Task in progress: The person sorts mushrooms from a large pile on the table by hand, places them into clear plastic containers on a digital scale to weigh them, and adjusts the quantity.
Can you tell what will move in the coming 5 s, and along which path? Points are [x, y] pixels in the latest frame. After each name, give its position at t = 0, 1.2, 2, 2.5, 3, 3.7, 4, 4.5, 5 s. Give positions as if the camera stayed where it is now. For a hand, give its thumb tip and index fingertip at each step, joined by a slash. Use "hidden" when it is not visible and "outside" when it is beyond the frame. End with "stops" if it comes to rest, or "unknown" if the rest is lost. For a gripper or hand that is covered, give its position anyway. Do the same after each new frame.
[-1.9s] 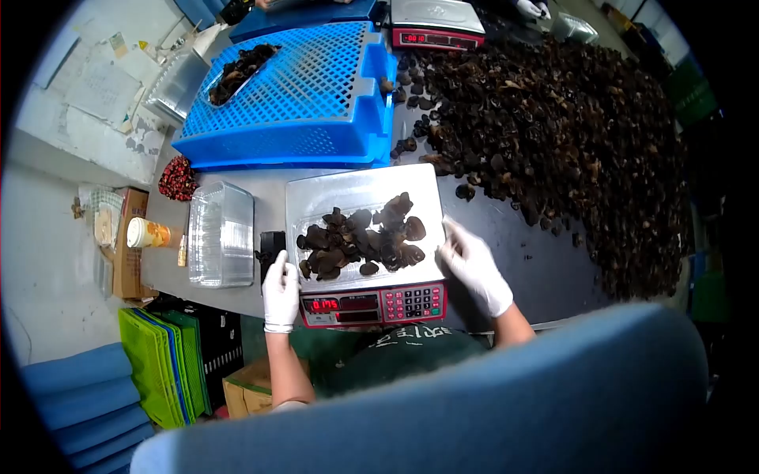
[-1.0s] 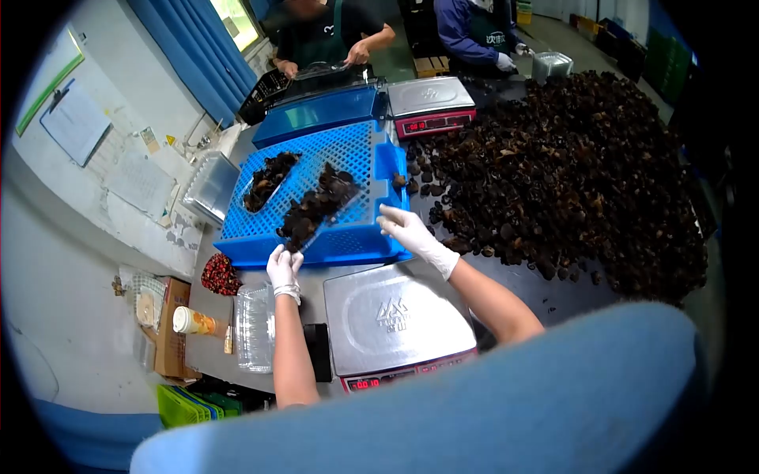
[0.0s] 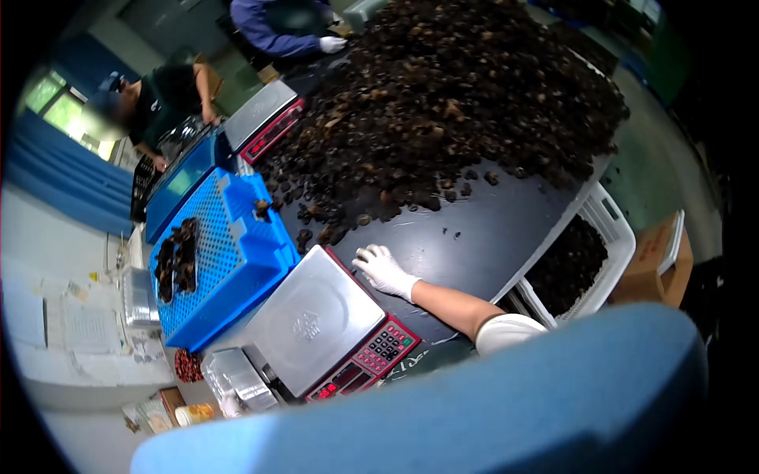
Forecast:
clear plastic container: [237, 379] [316, 319] [310, 320] stops
handful of dark mushrooms: hidden hidden hidden [426, 206] [448, 249] [450, 265] stops
left hand: [228, 390]/[231, 390] [336, 353]/[326, 348] [389, 191]/[363, 185] [417, 210]/[397, 193] [439, 273]/[430, 255] [402, 268]/[392, 254] [397, 242]/[392, 232] [385, 243]/[380, 233] [443, 246]/[443, 237]
right hand: [365, 273]/[356, 261] [388, 269]/[386, 243] [472, 169]/[473, 147] [456, 179]/[453, 157] [494, 240]/[480, 220] [486, 228]/[480, 219] [467, 233]/[460, 225] [535, 179]/[528, 204] [465, 236]/[453, 219]

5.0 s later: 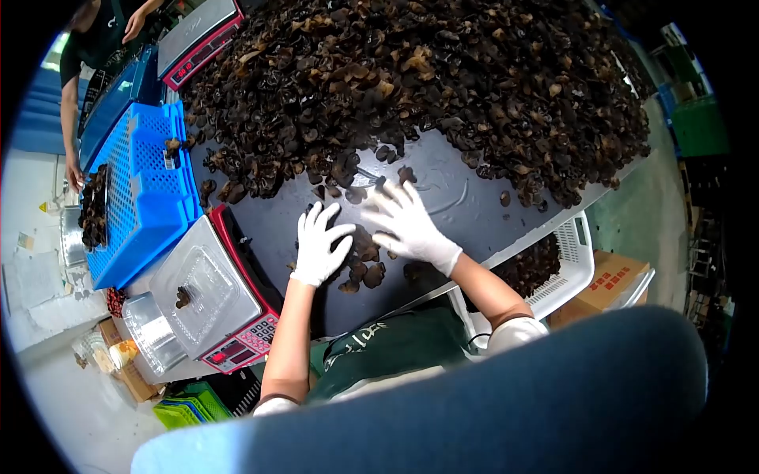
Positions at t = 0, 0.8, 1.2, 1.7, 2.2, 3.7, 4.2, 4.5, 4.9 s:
handful of dark mushrooms: [362, 255] [362, 255] [357, 251] [350, 255] [355, 247] [197, 300] stops
left hand: [347, 241]/[351, 229] [302, 202]/[303, 194] [351, 210]/[351, 194] [353, 306]/[307, 272] [368, 262]/[341, 220] [151, 330]/[154, 313] [257, 297]/[250, 277] [310, 214]/[303, 193] [336, 195]/[339, 184]
right hand: [377, 237]/[366, 214] [484, 240]/[457, 253] [361, 215]/[355, 188] [424, 281]/[422, 230] [355, 263]/[349, 216] [309, 274]/[301, 245] [335, 218]/[330, 200] [339, 248]/[343, 239] [349, 177]/[352, 154]

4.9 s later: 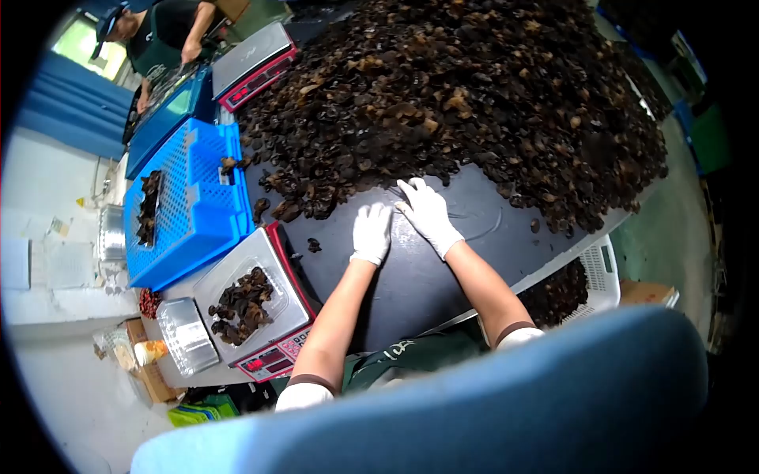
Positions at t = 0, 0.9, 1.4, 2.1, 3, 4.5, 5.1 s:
clear plastic container: [244, 306] [244, 306] [244, 306] [244, 306] [244, 306] [195, 220] [155, 205]
handful of dark mushrooms: [243, 306] [243, 306] [232, 319] [250, 302] [256, 301] [195, 214] [155, 205]
left hand: [385, 220]/[388, 210] [234, 326]/[228, 317] [202, 341]/[188, 324] [253, 325]/[227, 301] [260, 329]/[222, 299] [177, 270]/[174, 265] [158, 265]/[153, 261]
right hand: [398, 203]/[401, 183] [277, 291]/[272, 283] [224, 333]/[202, 309] [253, 315]/[224, 290] [255, 261]/[254, 262] [198, 193]/[202, 182] [254, 241]/[250, 233]

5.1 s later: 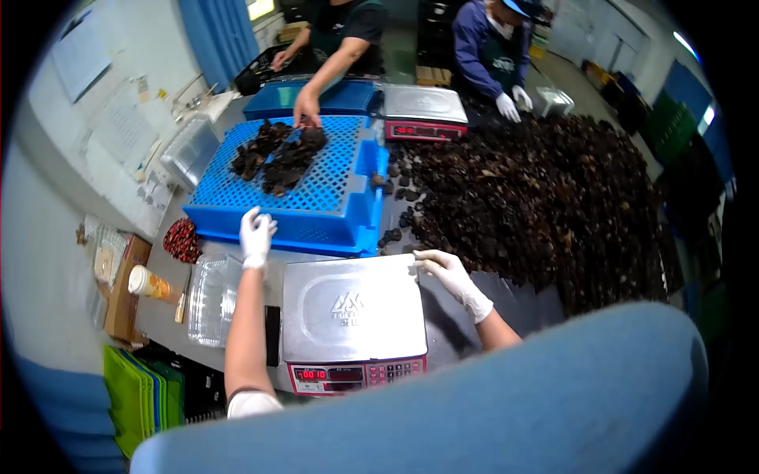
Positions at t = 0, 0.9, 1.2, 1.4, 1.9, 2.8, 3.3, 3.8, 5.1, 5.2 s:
clear plastic container: [216, 299] [240, 292] [251, 277] [316, 296] [372, 309] [360, 304] stops
handful of dark mushrooms: hidden hidden hidden hidden hidden hidden [520, 300] [510, 331] [501, 331] [507, 333]
left hand: [266, 215]/[257, 207] [242, 309]/[236, 300] [268, 305]/[260, 292] [281, 303]/[273, 287] [369, 349]/[365, 324] [489, 241]/[483, 228] [469, 317]/[470, 312] [477, 349]/[479, 329] [473, 365]/[473, 348] [474, 370]/[473, 352]
right hand: [423, 262]/[415, 254] [482, 318]/[511, 307] [559, 371]/[577, 367] [459, 338]/[480, 315] [582, 390]/[597, 399] [542, 281]/[543, 274] [528, 319]/[530, 313] [510, 368]/[509, 349] [496, 359]/[499, 340] [518, 354]/[519, 338]

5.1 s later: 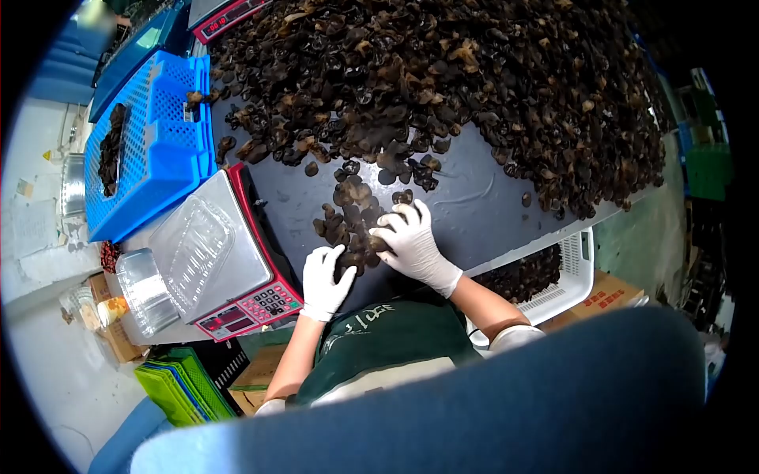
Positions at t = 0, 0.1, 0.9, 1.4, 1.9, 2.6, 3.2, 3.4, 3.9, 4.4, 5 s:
handful of dark mushrooms: [356, 228] [360, 231] [378, 239] [371, 248] [371, 248] [363, 249] [360, 253] [361, 252] [370, 256] [375, 255] [275, 258]
left hand: [352, 269]/[342, 249] [359, 273]/[348, 252] [368, 236]/[369, 205] [316, 219]/[309, 199] [332, 200]/[332, 184] [372, 285]/[328, 229] [357, 273]/[343, 241] [356, 274]/[343, 243] [363, 282]/[338, 239] [363, 263]/[341, 226] [296, 256]/[263, 236]
right hand: [382, 254]/[375, 230] [401, 250]/[393, 228] [397, 218]/[405, 186] [402, 187]/[406, 164] [426, 254]/[427, 215] [388, 263]/[377, 204] [385, 281]/[376, 232] [374, 243]/[374, 215] [424, 216]/[413, 213] [381, 298]/[398, 244] [286, 262]/[261, 232]

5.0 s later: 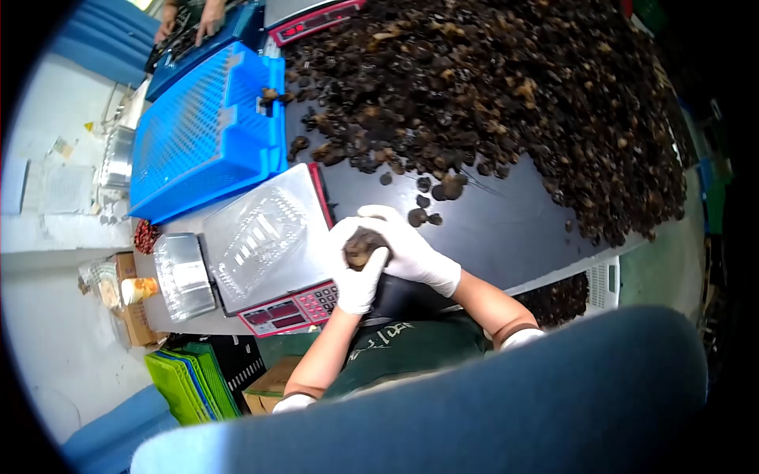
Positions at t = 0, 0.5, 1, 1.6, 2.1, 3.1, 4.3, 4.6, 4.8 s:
handful of dark mushrooms: [364, 248] [241, 254] [254, 247] stops
left hand: [382, 249]/[354, 226] [242, 250]/[222, 236] [265, 280]/[233, 239] [260, 276]/[223, 233] [297, 300]/[276, 260] [406, 305]/[406, 277] [406, 281]/[408, 265] [377, 252]/[395, 247] [379, 255]/[386, 258]
right hand: [369, 255]/[356, 220] [256, 264]/[226, 231] [278, 252]/[249, 226] [272, 257]/[253, 223] [400, 265]/[399, 241] [402, 217]/[419, 181] [415, 211]/[416, 204] [382, 280]/[382, 271] [383, 301]/[380, 285]

